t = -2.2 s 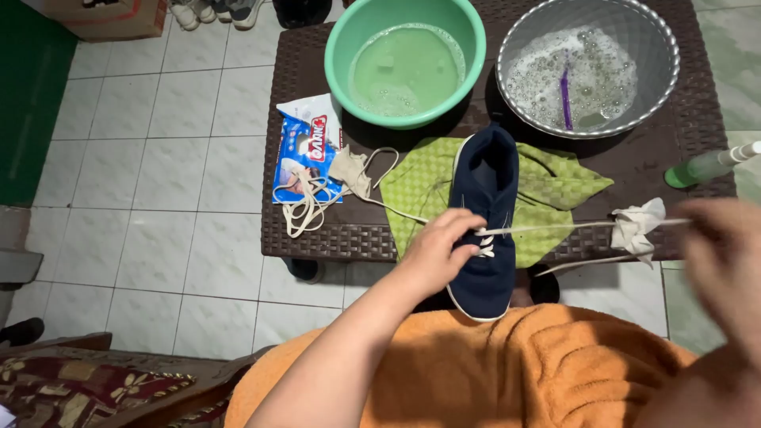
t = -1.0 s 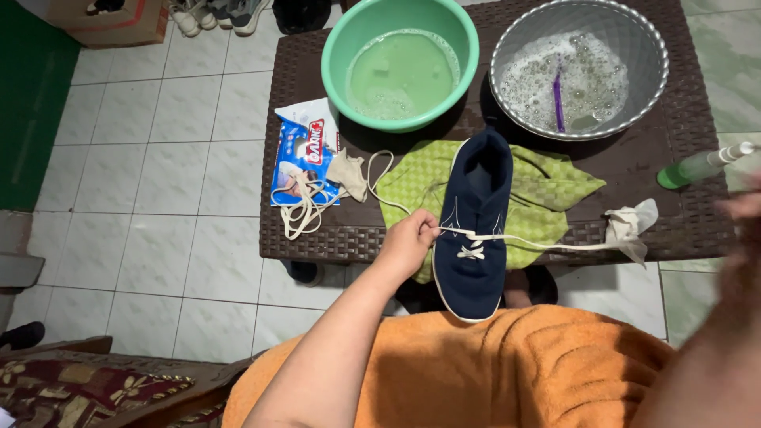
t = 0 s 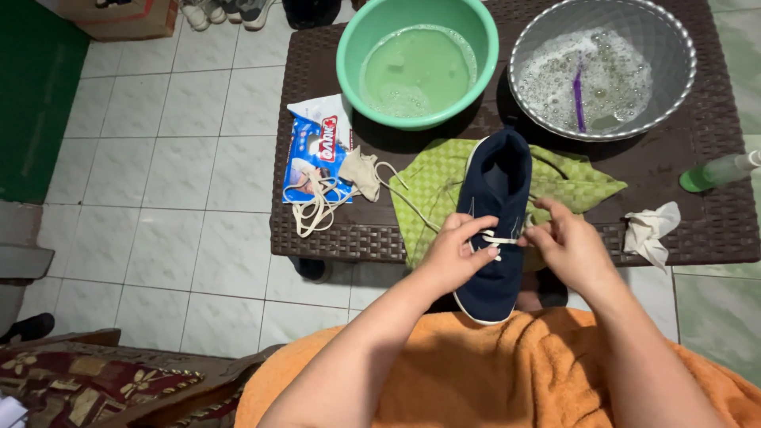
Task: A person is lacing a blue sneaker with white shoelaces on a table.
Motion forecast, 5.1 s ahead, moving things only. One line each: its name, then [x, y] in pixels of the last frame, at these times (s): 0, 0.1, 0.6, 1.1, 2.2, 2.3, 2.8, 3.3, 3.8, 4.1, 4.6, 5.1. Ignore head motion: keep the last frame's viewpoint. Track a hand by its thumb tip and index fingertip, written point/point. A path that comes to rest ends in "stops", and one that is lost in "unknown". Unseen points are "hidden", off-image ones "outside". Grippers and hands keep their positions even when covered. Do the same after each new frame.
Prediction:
navy blue sneaker: [493, 221] [494, 222] [494, 222] [493, 222] [492, 222] [492, 222] [497, 221] [494, 221] [490, 226] [491, 226] [489, 226] [501, 236]
white shoelace: [499, 241] [499, 241] [499, 243] [496, 241] [493, 242] [495, 241] [498, 247] [495, 248] [483, 234] [480, 232] [485, 243] [646, 419]
left hand: [494, 253]/[494, 221] [499, 255]/[494, 223] [495, 256]/[493, 224] [488, 258]/[492, 224] [478, 260]/[492, 221] [478, 259]/[494, 221] [491, 224]/[498, 217] [491, 233]/[497, 224] [406, 191]/[412, 184] [200, 164]/[202, 160] outside unknown
right hand: [527, 231]/[529, 206] [534, 232]/[532, 220] [523, 221]/[514, 221] [517, 232]/[520, 227] [510, 240]/[515, 248] [510, 240]/[516, 246] [507, 232]/[507, 233] [505, 231]/[501, 224] [538, 223]/[513, 199] [545, 222]/[521, 202] [542, 228]/[517, 203] [509, 262]/[497, 204]

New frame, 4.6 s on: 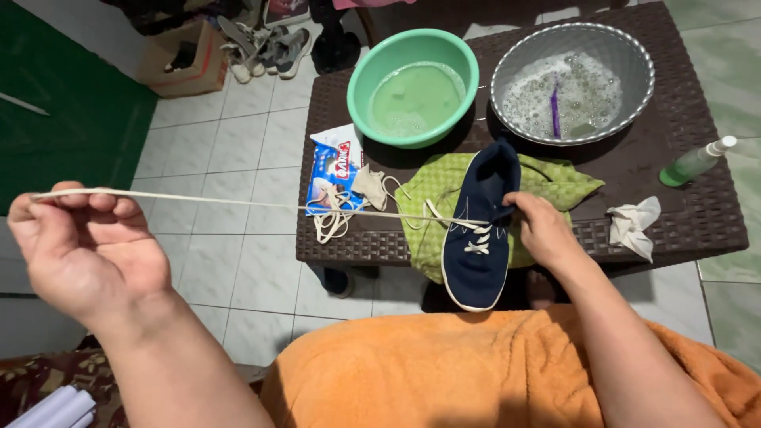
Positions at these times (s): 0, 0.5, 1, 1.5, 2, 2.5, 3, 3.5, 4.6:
navy blue sneaker: [482, 224] [479, 221] [481, 223] [477, 219] [477, 205] [483, 220] [484, 220] [470, 214] [473, 218]
white shoelace: [458, 222] [462, 244] [490, 228] [479, 223] [478, 223] [482, 218] [480, 215] [468, 209] [473, 224]
left hand: [44, 197]/[43, 206] [178, 259]/[189, 250] [448, 223]/[449, 215] [435, 212]/[436, 210] [473, 212]/[477, 211] [473, 235]/[464, 215] [470, 234]/[473, 219] [475, 224]/[475, 216] [379, 177]/[373, 152]
right hand: [530, 222]/[504, 201] [488, 244]/[474, 195] [589, 219]/[605, 184] [613, 176]/[638, 164] [485, 235]/[482, 229] [587, 198]/[585, 186] [602, 221]/[597, 205] [576, 239]/[576, 228] [514, 231]/[516, 231]

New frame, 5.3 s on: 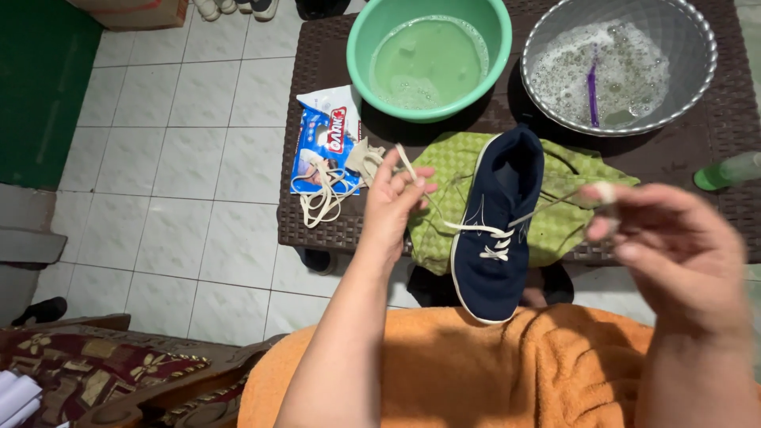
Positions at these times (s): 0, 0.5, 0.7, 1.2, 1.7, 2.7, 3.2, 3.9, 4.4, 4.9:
white shoelace: [497, 233] [511, 229] [466, 234] [491, 229] [490, 229] [504, 236] [506, 241] [501, 238] [510, 239] [502, 230]
left hand: [424, 181]/[396, 149] [510, 250]/[507, 196] [535, 273]/[552, 228] [391, 170]/[391, 153] [495, 244]/[488, 209] [507, 256]/[499, 235] [501, 256]/[495, 234] [505, 252]/[499, 236] [504, 248]/[502, 236] [500, 233]/[496, 228]
right hand: [620, 254]/[623, 197] [713, 313]/[709, 249] [565, 320]/[557, 282] [516, 232]/[509, 223] [503, 243]/[506, 235] [516, 239]/[513, 224] [524, 246]/[532, 252] [517, 240]/[510, 228] [530, 238]/[517, 222] [525, 227]/[519, 216]

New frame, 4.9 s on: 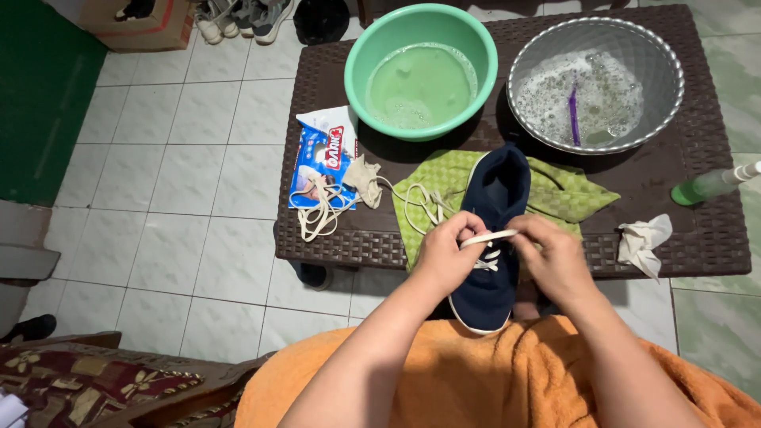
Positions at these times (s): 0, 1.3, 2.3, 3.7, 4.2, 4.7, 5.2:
white shoelace: [489, 239] [498, 243] [468, 241] [482, 258] [482, 258] [481, 251] [489, 256]
left hand: [487, 241]/[483, 237] [495, 241]/[506, 245] [388, 185]/[380, 168] [496, 280]/[479, 251] [494, 277]/[476, 247] stops
right hand: [511, 236]/[505, 226] [507, 256]/[495, 234] [500, 249]/[491, 242] [498, 257]/[502, 258] [495, 265]/[501, 263] [495, 281]/[498, 273] [505, 252]/[503, 246]

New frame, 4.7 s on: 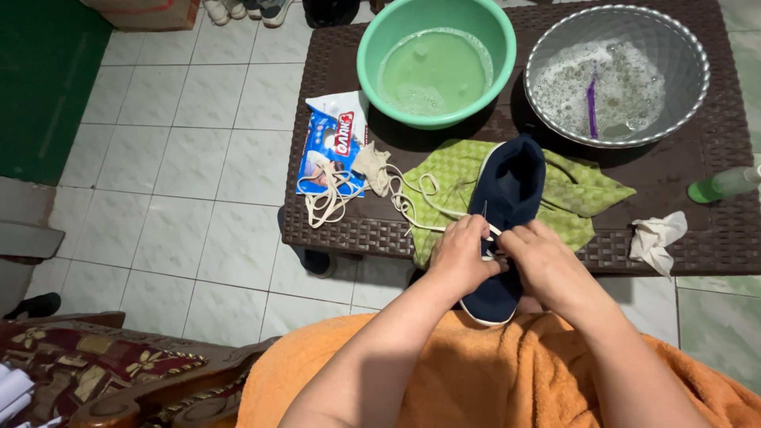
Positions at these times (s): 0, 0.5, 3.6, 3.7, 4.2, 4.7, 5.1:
white shoelace: [491, 241] [498, 247] hidden [508, 257] [505, 254] [505, 249] [502, 249]
left hand: [502, 268]/[484, 238] [503, 269]/[484, 237] [490, 244]/[499, 231] [489, 247]/[492, 234] [489, 240]/[484, 239] [491, 242]/[489, 244] [493, 237]/[493, 238]
right hand: [505, 272]/[507, 264] [515, 243]/[513, 238] unknown

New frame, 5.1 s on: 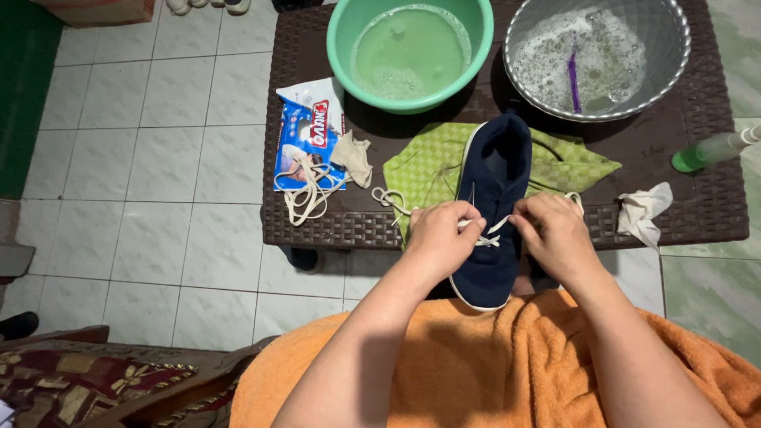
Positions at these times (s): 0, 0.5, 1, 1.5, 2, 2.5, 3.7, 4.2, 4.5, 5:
white shoelace: [490, 234] [526, 237] [496, 217] [492, 220] [512, 231] [508, 230] [497, 230] [490, 230] stops
left hand: [480, 223]/[480, 224] [507, 242]/[511, 239] [391, 197]/[392, 199] [357, 149]/[368, 166] [467, 219]/[470, 184] [471, 235]/[482, 225] [473, 219]/[474, 215] [472, 218]/[478, 213] [484, 231]/[498, 214] [478, 223]/[487, 213]
right hand: [513, 220]/[515, 215] [495, 248]/[489, 229] [536, 226]/[538, 229] [554, 253]/[567, 245] [752, 245]/outside [742, 184]/[751, 181] [524, 242]/[519, 239] [505, 248]/[513, 244] [505, 247]/[494, 236] [498, 239]/[500, 225]

